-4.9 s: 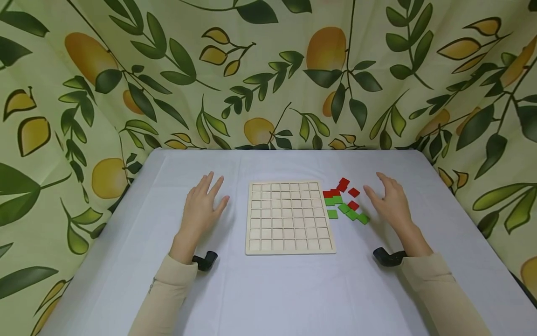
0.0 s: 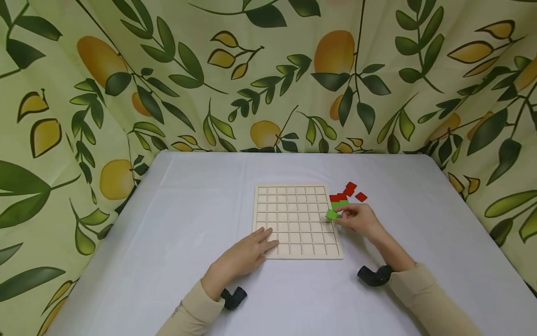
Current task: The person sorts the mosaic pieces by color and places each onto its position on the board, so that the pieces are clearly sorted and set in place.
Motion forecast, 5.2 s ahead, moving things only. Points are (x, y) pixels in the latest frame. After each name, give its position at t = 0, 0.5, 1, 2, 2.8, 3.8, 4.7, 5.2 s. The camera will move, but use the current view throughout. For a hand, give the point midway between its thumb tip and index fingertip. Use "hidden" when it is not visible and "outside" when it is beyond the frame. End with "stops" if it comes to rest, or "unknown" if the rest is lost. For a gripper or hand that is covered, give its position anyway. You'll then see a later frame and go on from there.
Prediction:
green square mosaic tile: (331, 215) (318, 213) (306, 213) (282, 211) (272, 208) (262, 204) stops
right hand: (338, 217) (324, 215) (312, 215) (288, 213) (277, 210) (265, 206) stops

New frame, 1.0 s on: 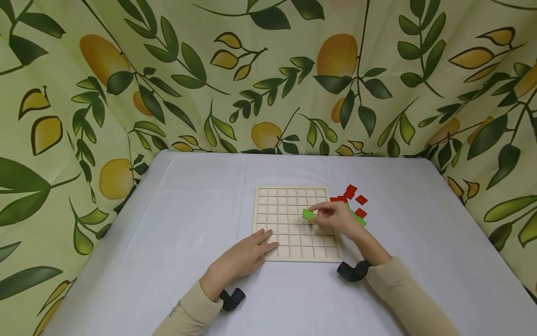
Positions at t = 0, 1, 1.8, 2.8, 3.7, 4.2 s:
green square mosaic tile: (307, 215) (284, 212) (273, 209) (263, 205) stops
right hand: (313, 217) (289, 215) (278, 211) (266, 208) stops

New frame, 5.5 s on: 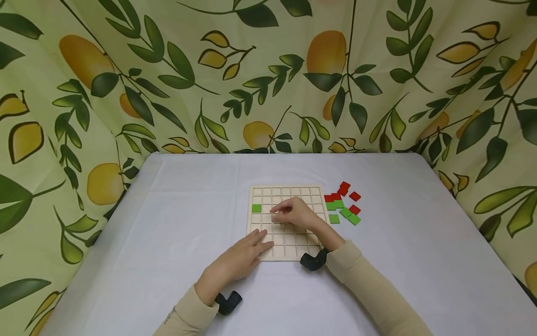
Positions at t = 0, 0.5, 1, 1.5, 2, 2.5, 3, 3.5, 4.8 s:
right hand: (273, 218) (287, 223) (296, 225) (310, 224) (320, 226) (328, 225) (337, 221) (341, 221) (343, 219)

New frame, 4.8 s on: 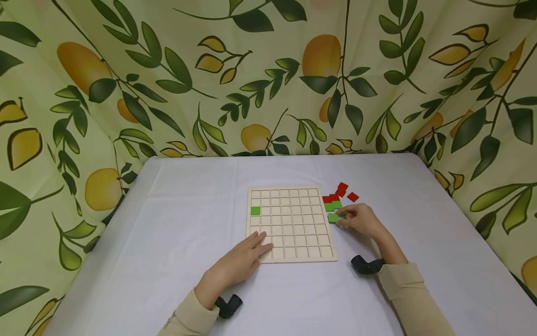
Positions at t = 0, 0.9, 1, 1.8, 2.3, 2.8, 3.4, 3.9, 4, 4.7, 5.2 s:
green square mosaic tile: (333, 218) (322, 217) (320, 218) (310, 218) (303, 216) (297, 214) (289, 213) (281, 211) (279, 211) (274, 210) (270, 210)
right hand: (341, 220) (330, 219) (328, 220) (316, 220) (309, 219) (303, 217) (295, 215) (286, 213) (285, 213) (279, 213) (274, 213)

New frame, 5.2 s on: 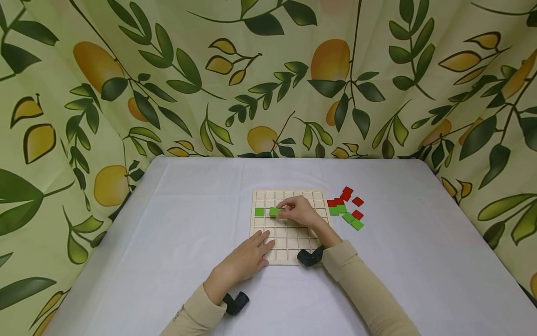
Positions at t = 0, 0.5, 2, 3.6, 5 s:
right hand: (279, 214) (276, 213) (274, 213) (285, 220) (324, 226)

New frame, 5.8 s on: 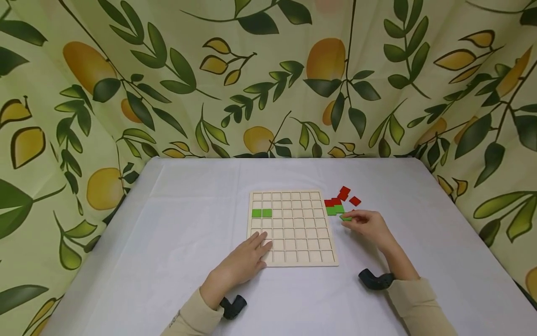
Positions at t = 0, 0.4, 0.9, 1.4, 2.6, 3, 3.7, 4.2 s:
green square mosaic tile: (354, 224) (354, 224) (354, 224) (354, 224) (355, 224) (352, 222) (342, 219) (335, 219)
right hand: (346, 222) (355, 221) (362, 225) (363, 228) (363, 228) (359, 226) (348, 222) (341, 222)

